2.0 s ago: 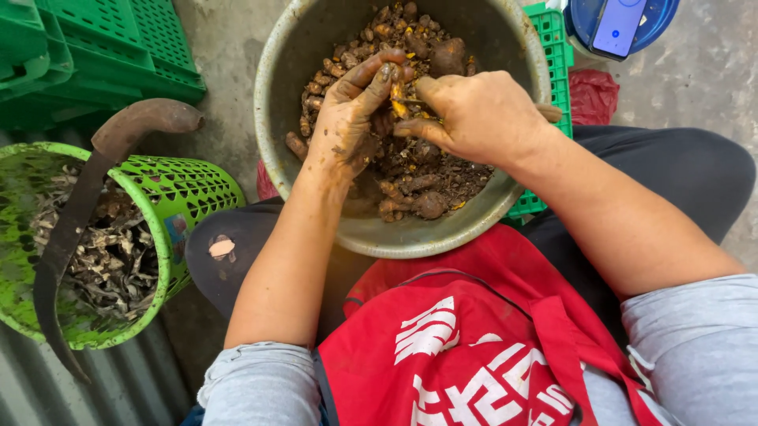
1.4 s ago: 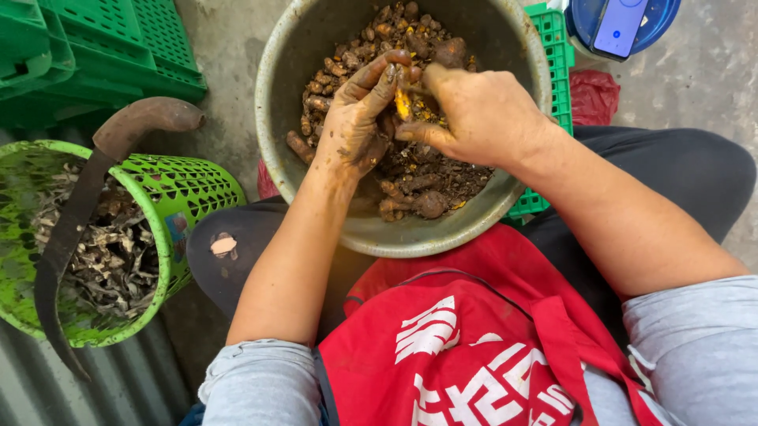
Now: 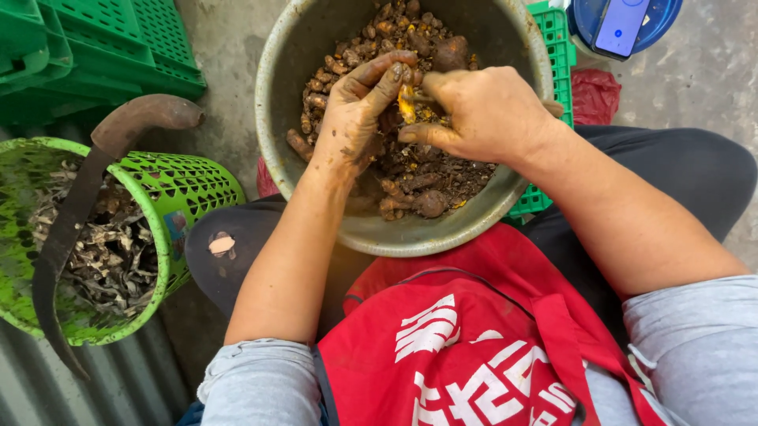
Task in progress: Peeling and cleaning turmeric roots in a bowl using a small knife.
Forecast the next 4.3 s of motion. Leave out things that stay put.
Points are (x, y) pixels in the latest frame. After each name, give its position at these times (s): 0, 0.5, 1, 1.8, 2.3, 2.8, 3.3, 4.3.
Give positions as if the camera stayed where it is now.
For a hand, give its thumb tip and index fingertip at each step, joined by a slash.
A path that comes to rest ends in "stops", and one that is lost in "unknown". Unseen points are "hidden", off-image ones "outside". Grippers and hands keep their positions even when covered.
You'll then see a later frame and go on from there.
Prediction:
small knife with wooden handle: (425, 99) (422, 106) (429, 90) (426, 102) (422, 100) (433, 49) (436, 59) (440, 53)
small partly peeled turmeric root: (406, 102) (402, 90) (405, 94) (408, 95) (404, 84) (406, 53) (414, 66) (415, 64)
left hand: (402, 74)/(412, 59) (390, 66)/(398, 54) (391, 68)/(393, 61) (399, 70)/(395, 74) (398, 67)/(399, 60) (408, 82)/(401, 54) (409, 87)/(415, 64) (408, 85)/(411, 62)
right hand: (403, 138)/(439, 97) (411, 121)/(444, 104) (402, 134)/(449, 92) (406, 140)/(448, 96) (405, 120)/(438, 99) (439, 55)/(453, 77) (420, 88)/(424, 18) (431, 64)/(417, 19)

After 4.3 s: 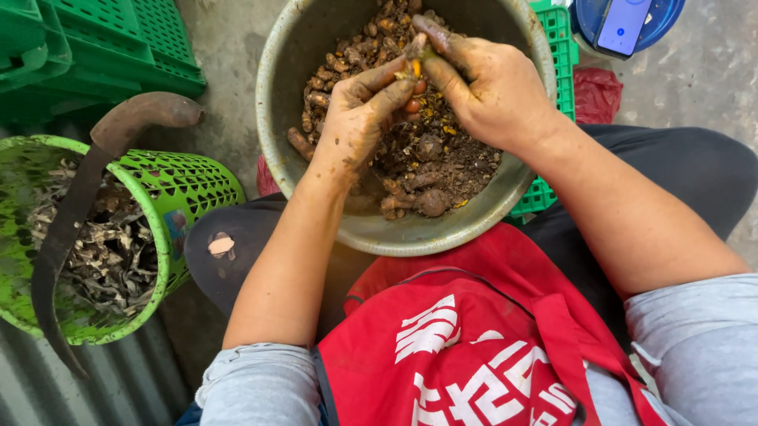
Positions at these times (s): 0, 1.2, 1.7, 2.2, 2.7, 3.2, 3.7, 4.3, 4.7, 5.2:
left hand: (408, 83)/(410, 60) (404, 81)/(415, 53) (404, 84)/(417, 64) (401, 79)/(414, 60) (400, 73)/(416, 63) (402, 74)/(412, 80) (403, 73)/(418, 76) (390, 65)/(412, 54) (406, 80)/(420, 68) (401, 76)/(415, 55)
right hand: (431, 62)/(417, 17) (424, 77)/(418, 15) (431, 62)/(415, 20) (428, 64)/(418, 15) (426, 71)/(416, 15) (428, 60)/(412, 42) (429, 62)/(409, 38) (433, 59)/(417, 35) (420, 79)/(417, 15) (420, 76)/(415, 16)

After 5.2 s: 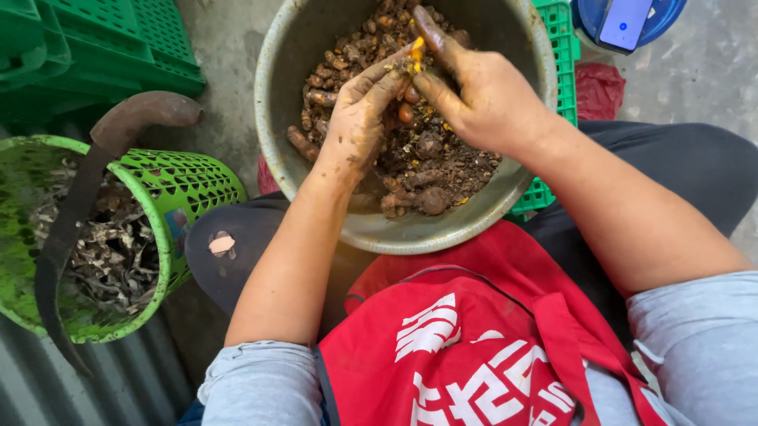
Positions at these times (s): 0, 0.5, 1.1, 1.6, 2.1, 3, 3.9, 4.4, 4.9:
small partly peeled turmeric root: (416, 56) (412, 66) (411, 67) (406, 67) (412, 62) (416, 66) (414, 57) stops
left hand: (400, 74)/(415, 52) (401, 76)/(416, 65) (400, 74)/(416, 60) (398, 71)/(406, 73) (403, 73)/(409, 73) (409, 78)/(423, 69) (408, 80)/(415, 45) (403, 78)/(414, 50) (407, 81)/(416, 56)
right hand: (419, 74)/(414, 13) (426, 68)/(411, 20) (426, 65)/(407, 31) (419, 76)/(407, 24) (423, 77)/(410, 19) (425, 69)/(409, 31) (419, 76)/(412, 22) (419, 70)/(412, 20) (423, 66)/(415, 16)

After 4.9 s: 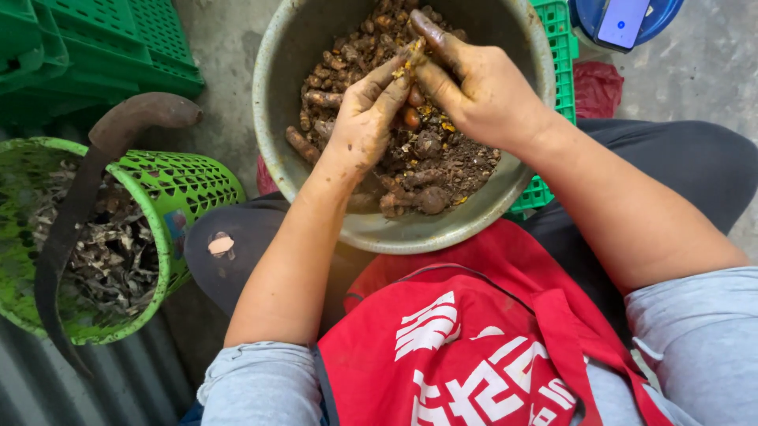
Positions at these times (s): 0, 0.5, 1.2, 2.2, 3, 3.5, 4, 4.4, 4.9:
small partly peeled turmeric root: (412, 59) (413, 64) (416, 64) (399, 68) (409, 61) (410, 63) (416, 68) (413, 75) (411, 74)
left hand: (406, 82)/(415, 57) (407, 83)/(413, 51) (412, 84)/(415, 57) (404, 79)/(386, 66) (401, 85)/(396, 45) (404, 86)/(398, 47) (409, 91)/(408, 53) (403, 91)/(400, 57) (402, 91)/(404, 52)
right hand: (421, 66)/(413, 17) (421, 61)/(415, 49) (427, 58)/(406, 29) (416, 78)/(409, 38) (415, 81)/(425, 7) (415, 84)/(427, 2) (419, 72)/(415, 9) stops

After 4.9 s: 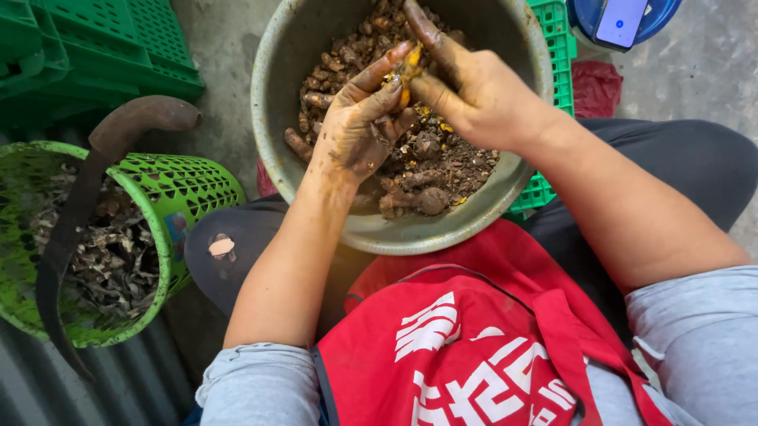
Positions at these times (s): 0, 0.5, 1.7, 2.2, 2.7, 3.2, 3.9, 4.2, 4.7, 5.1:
small knife with wooden handle: (434, 60) (438, 48) (434, 60) (436, 57) (438, 48) (445, 52) hidden hidden hidden (437, 106)
small partly peeled turmeric root: (407, 75) (409, 81) (408, 62) (411, 59) (410, 67) (414, 70) (388, 110) hidden hidden hidden
left hand: (400, 91)/(401, 52) (398, 90)/(408, 56) (402, 84)/(402, 53) (406, 84)/(400, 54) (408, 89)/(399, 61) (408, 92)/(399, 74) (377, 115)/(374, 108) (355, 58)/(331, 16) (367, 139)/(358, 118) (348, 117)/(327, 101)
right hand: (418, 72)/(408, 11) (427, 61)/(410, 16) (417, 72)/(415, 10) (418, 66)/(408, 24) (424, 59)/(409, 26) (421, 62)/(406, 40) (422, 108)/(420, 83) (425, 113)/(424, 87) (428, 118)/(428, 89) (457, 114)/(433, 54)

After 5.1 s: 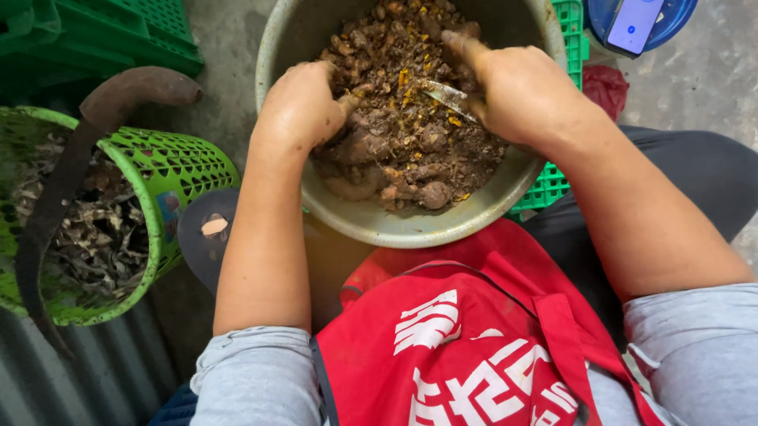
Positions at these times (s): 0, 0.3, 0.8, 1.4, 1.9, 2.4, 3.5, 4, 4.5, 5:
small knife with wooden handle: (448, 98) (450, 101) (447, 30) (396, 70) (387, 77) (399, 47) (388, 42) (429, 35) (395, 63) (395, 63)
large muddy turmeric clump: (358, 142) (363, 144) (384, 62) hidden hidden hidden hidden hidden hidden hidden
slender brown turmeric root: hidden hidden hidden hidden hidden hidden (380, 64) (375, 86) (363, 71) (357, 69)
left hand: (354, 104)/(333, 86) (354, 126)/(339, 117) (365, 50)/(364, 46) (373, 85)/(354, 92) (375, 100)/(347, 89) (357, 66)/(344, 56) (392, 81)/(377, 79) (381, 41)/(400, 33) (350, 31)/outside (328, 20)/(366, 6)
right hand: (467, 107)/(447, 43) (488, 142)/(461, 71) (479, 69)/(465, 29) (431, 117)/(410, 78) (421, 140)/(403, 92) (435, 103)/(417, 58) (420, 92)/(406, 47) (456, 74)/(441, 36) (426, 100)/(428, 82) (414, 103)/(420, 87)

